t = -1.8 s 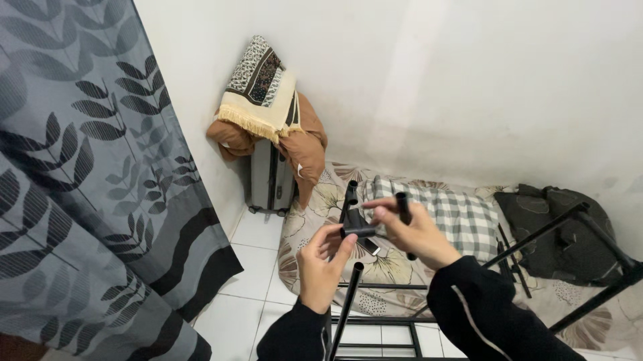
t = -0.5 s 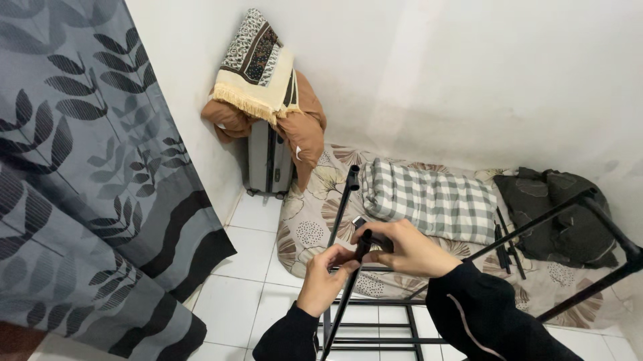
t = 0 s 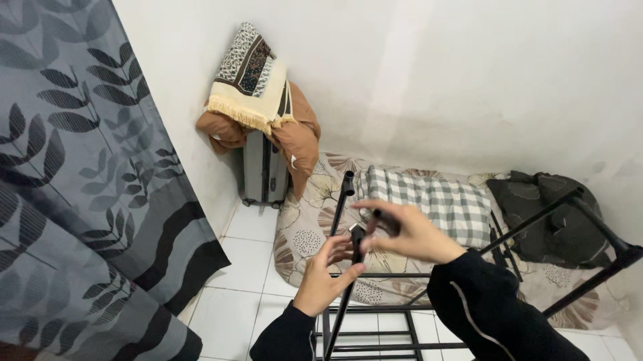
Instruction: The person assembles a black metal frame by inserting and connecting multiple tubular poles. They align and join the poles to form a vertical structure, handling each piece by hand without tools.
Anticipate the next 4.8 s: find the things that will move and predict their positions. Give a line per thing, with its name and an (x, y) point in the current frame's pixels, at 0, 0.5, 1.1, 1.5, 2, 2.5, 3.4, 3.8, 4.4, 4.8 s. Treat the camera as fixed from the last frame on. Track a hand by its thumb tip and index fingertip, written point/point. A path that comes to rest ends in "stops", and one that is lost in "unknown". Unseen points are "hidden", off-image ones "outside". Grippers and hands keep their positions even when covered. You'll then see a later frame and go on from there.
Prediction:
black plastic T-connector: (358, 243) (360, 248) (363, 254) (364, 258) hidden hidden (363, 262) (361, 263) (352, 268) (345, 265)
short black tube: (383, 223) (337, 223) (336, 252) (390, 209) (356, 248) (355, 247) (380, 259) (373, 269) (381, 252) (356, 266)
left hand: (362, 266)/(351, 241) (365, 269)/(361, 251) (364, 282)/(356, 257) (367, 275)/(363, 250) (361, 290)/(363, 281) (357, 288)/(357, 283) (363, 286)/(365, 280) (360, 284)/(367, 275) (325, 245)/(356, 257) (319, 244)/(353, 245)
right hand: (370, 239)/(359, 213) (319, 230)/(320, 222) (312, 261)/(322, 255) (390, 197)/(368, 203) (345, 234)/(335, 250) (346, 233)/(336, 238) (365, 275)/(362, 244) (352, 271)/(367, 267) (368, 275)/(344, 255) (336, 288)/(342, 255)

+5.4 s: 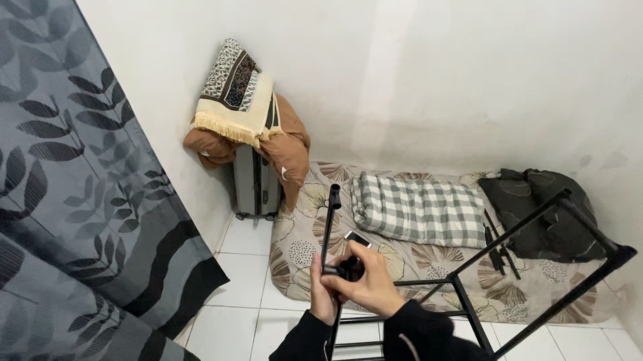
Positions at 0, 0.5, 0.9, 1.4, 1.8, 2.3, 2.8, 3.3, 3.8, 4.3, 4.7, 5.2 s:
short black tube: (351, 268) (358, 263) (362, 257) (366, 265) (366, 263) (359, 229) (343, 239) (333, 234) (329, 231) (328, 233) (328, 232) (322, 235)
left hand: (314, 255)/(349, 261) (319, 251)/(337, 272) (323, 249)/(342, 272) (326, 253)/(340, 278) (324, 253)/(341, 278) (317, 249)/(340, 264) (346, 271)/(334, 246) (344, 271)/(333, 256) (342, 272)/(327, 254) (346, 272)/(325, 258) (346, 270)/(327, 262) (342, 264)/(319, 243)
right hand: (326, 278)/(346, 265) (332, 278)/(326, 246) (333, 279)/(332, 251) (332, 281)/(334, 255) (333, 281)/(334, 256) (363, 211)/(353, 207) (358, 239)/(343, 232) (342, 237)/(336, 221) (328, 228)/(320, 223) (329, 223)/(321, 220) (329, 225)/(322, 218) (327, 191)/(324, 178)

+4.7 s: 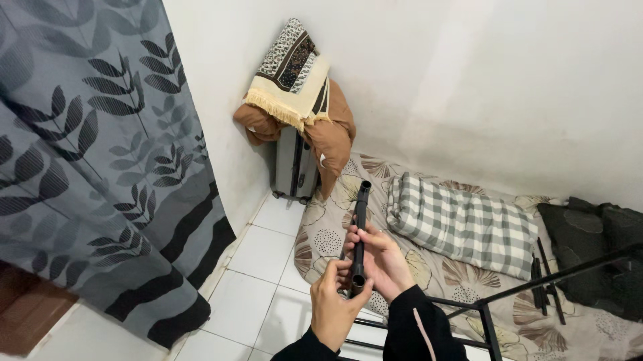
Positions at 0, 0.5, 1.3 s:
left hand: (372, 281)/(352, 268) (368, 274)/(348, 246) (357, 273)/(347, 254)
right hand: (362, 230)/(356, 221) (366, 193)/(365, 178) (356, 182)/(348, 199)

